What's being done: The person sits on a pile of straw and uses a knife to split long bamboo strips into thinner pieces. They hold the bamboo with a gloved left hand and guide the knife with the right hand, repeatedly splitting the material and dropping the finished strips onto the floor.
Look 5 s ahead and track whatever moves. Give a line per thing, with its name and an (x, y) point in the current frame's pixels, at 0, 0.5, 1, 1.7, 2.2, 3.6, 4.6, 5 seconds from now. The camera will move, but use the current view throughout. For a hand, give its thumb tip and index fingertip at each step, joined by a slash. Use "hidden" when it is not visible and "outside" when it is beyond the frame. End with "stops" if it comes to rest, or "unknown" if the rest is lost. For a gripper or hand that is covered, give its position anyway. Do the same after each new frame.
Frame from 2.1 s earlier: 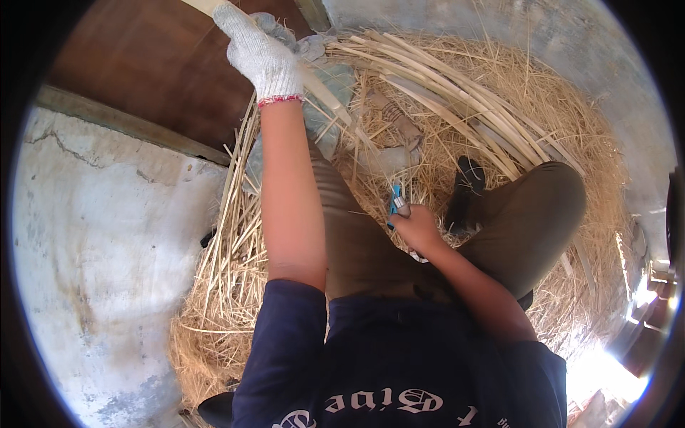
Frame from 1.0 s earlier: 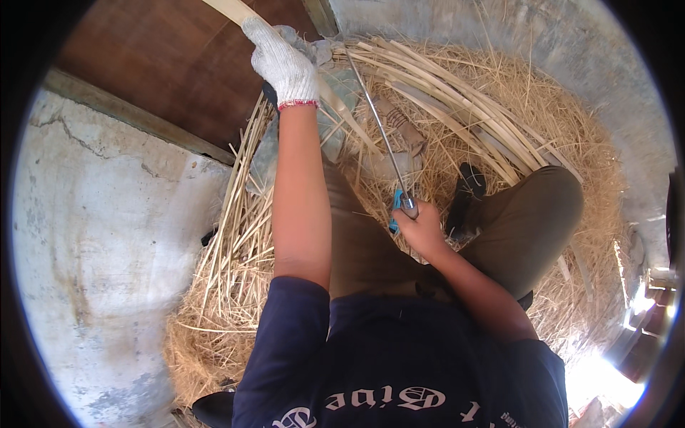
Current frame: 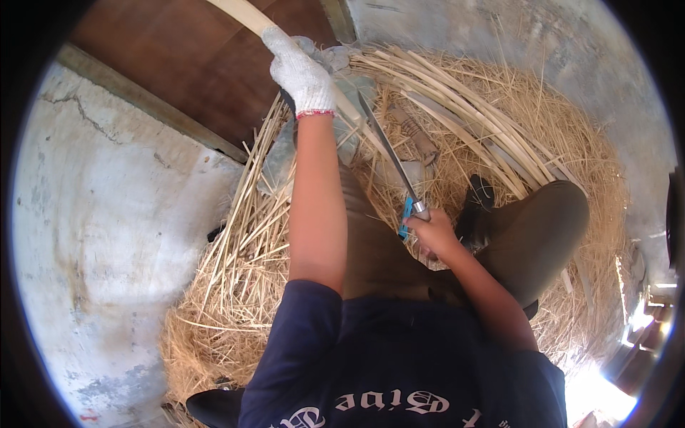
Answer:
long flat bamboo strip: (338, 97) (341, 97) (281, 122) (202, 244) (236, 208) (371, 87) (371, 92) (326, 101)
long knife with wooden handle: (398, 167) (397, 171) (385, 195) (421, 194) (435, 175) (416, 174) (406, 177) (390, 184)
left hand: (261, 32)/(306, 46) (263, 31)/(303, 45) (165, 100)/(229, 102) (109, 398)/(120, 390) (180, 245)/(262, 219) outside/(346, 37) outside/(337, 33) (241, 44)/(286, 57)
right hand: (410, 220)/(415, 228) (412, 222)/(416, 231) (407, 227)/(412, 229) (420, 213)/(424, 212) (419, 218)/(425, 223) (417, 211)/(425, 227) (408, 219)/(415, 232) (397, 228)/(404, 237)

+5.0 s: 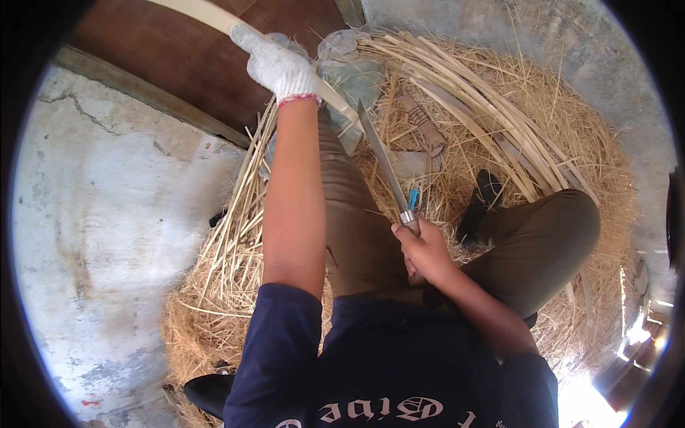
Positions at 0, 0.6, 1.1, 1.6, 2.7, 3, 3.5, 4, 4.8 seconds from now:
long flat bamboo strip: (323, 91) (318, 103) (321, 102) (303, 99) (321, 93) (313, 98) (318, 98) (316, 103) (330, 99)
long knife with wooden handle: (391, 180) (396, 154) (390, 179) (403, 155) (403, 156) (408, 159) (385, 178) (392, 166) (405, 153)
left hand: (230, 33)/(280, 45) (216, 55)/(269, 52) (219, 54)/(271, 59) (207, 67)/(261, 77) (218, 52)/(273, 64) (208, 67)/(264, 68) (211, 59)/(269, 65) (212, 65)/(268, 72) (237, 35)/(283, 53)
right hand: (396, 226)/(403, 236) (395, 220)/(404, 227) (399, 221)/(404, 225) (399, 215)/(402, 221) (395, 222)/(400, 226) (396, 221)/(400, 225) (392, 229)/(397, 232) (397, 225)/(402, 229) (401, 218)/(405, 221)

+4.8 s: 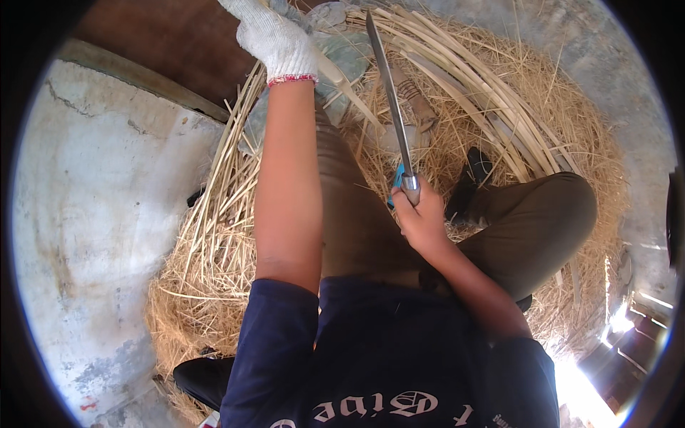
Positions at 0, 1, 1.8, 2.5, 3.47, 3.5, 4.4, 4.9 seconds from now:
long flat bamboo strip: (322, 64) (318, 58) (325, 49) (312, 51) (346, 38) (345, 36) (339, 49) (320, 58)
long knife with wooden handle: (398, 126) (386, 133) (397, 131) (394, 129) (390, 125) (388, 122) (379, 135) (369, 133)
left hand: outside/(272, 14) outside/(276, 18) outside/(285, 17) outside/(275, 21) outside outside outside/(297, 7) outside/(283, 5)
right hand: (393, 194)/(397, 198) (394, 201)/(400, 206) (396, 198)/(400, 205) (400, 200)/(405, 203) (392, 171)/(396, 185) (389, 167)/(393, 180) (377, 163)/(382, 168) (372, 168)/(379, 168)

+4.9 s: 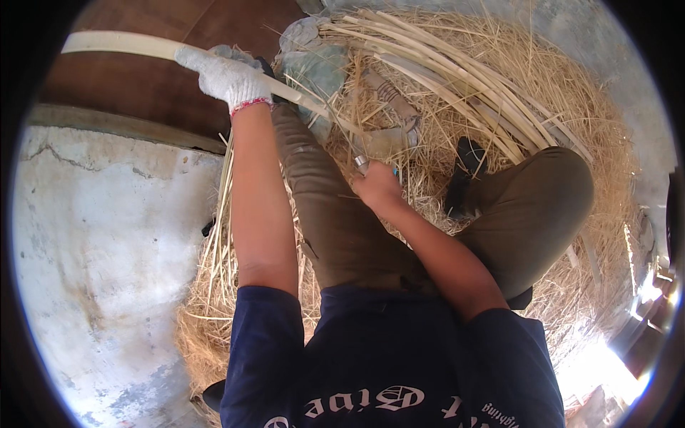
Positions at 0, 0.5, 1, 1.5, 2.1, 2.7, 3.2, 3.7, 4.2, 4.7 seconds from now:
long flat bamboo strip: (276, 88) (274, 94) (276, 97) (281, 94) (289, 76) (294, 63) (283, 70) (276, 74) (278, 76) (262, 87)
long knife with wooden handle: (349, 143) (336, 147) (316, 131) (332, 141) (344, 136) (354, 126) (361, 144) (353, 149) (339, 139) (354, 157)
left hand: (177, 56)/(230, 49) (174, 69)/(224, 56) (176, 69)/(226, 60) (178, 61)/(231, 57) (191, 35)/(243, 37) (199, 19)/(254, 39) (180, 40)/(238, 53) (175, 50)/(232, 59) (176, 51)/(232, 60) (147, 67)/(209, 70)
right hand: (357, 177)/(366, 175) (344, 177)/(353, 175) (338, 173)/(347, 170) (347, 179)/(352, 178) (353, 172)/(361, 172) (356, 169)/(363, 178) (361, 176)/(367, 181) (354, 179)/(361, 179) (355, 180)/(360, 180) (360, 188)/(368, 188)

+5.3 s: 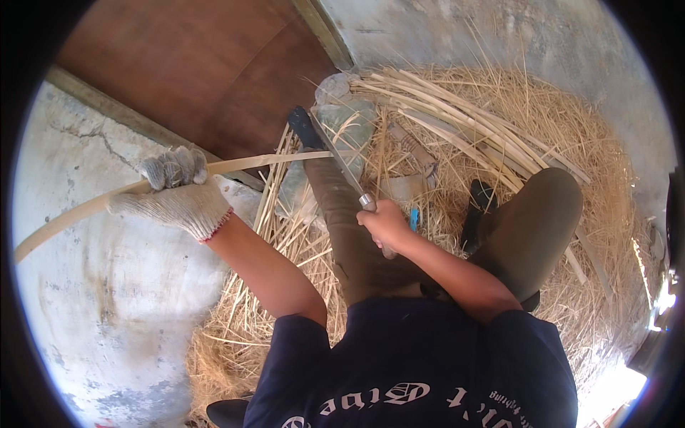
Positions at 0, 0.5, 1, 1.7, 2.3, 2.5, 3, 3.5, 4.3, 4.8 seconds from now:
long flat bamboo strip: (214, 168) (206, 266) (203, 264) (226, 254) (225, 273) (208, 282) (270, 147) (337, 130) (343, 125) (347, 116)
long knife with wooden handle: (348, 174) (320, 169) (306, 182) (372, 180) (425, 165) (429, 139) (430, 122) (385, 166) (387, 169) (389, 172)
left hand: (108, 221)/(163, 189) (159, 398)/(178, 358) (168, 421)/(177, 378) (162, 402)/(183, 359) (158, 418)/(179, 389) (140, 394)/(170, 356) (269, 142)/(294, 147) (276, 83)/(303, 105) (286, 69)/(313, 87) (291, 65)/(320, 95)
right hand: (362, 216)/(370, 224) (364, 206)/(372, 194) (354, 219)/(361, 207) (375, 201)/(383, 202) (419, 180)/(424, 182) (414, 169)/(415, 177) (415, 173)/(424, 178) (388, 213)/(395, 223) stops

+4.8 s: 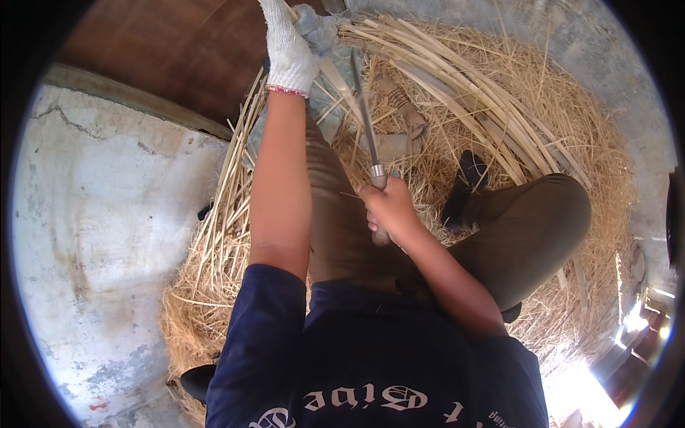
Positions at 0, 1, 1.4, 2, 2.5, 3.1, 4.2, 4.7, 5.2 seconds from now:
long flat bamboo strip: (324, 64) (307, 69) (302, 70) (303, 70) (299, 71) (308, 68) (302, 70) (299, 73) (305, 77)
long knife with wooden handle: (370, 135) (381, 127) (372, 136) (384, 126) (357, 155) (379, 126) (362, 151) (365, 131) (363, 153)
left hand: (254, 0)/(291, 37) (225, 17)/(271, 47) (223, 21)/(265, 50) (227, 18)/(265, 48) (222, 25)/(261, 48) (235, 16)/(269, 38) (229, 20)/(263, 47) (230, 24)/(263, 45) (230, 23)/(263, 40)
right hand: (363, 186)/(369, 191) (361, 187)/(368, 192) (357, 194)/(366, 197) (361, 191)/(368, 194) (356, 198)/(363, 201) (361, 190)/(366, 192) (360, 198)/(365, 202) stops

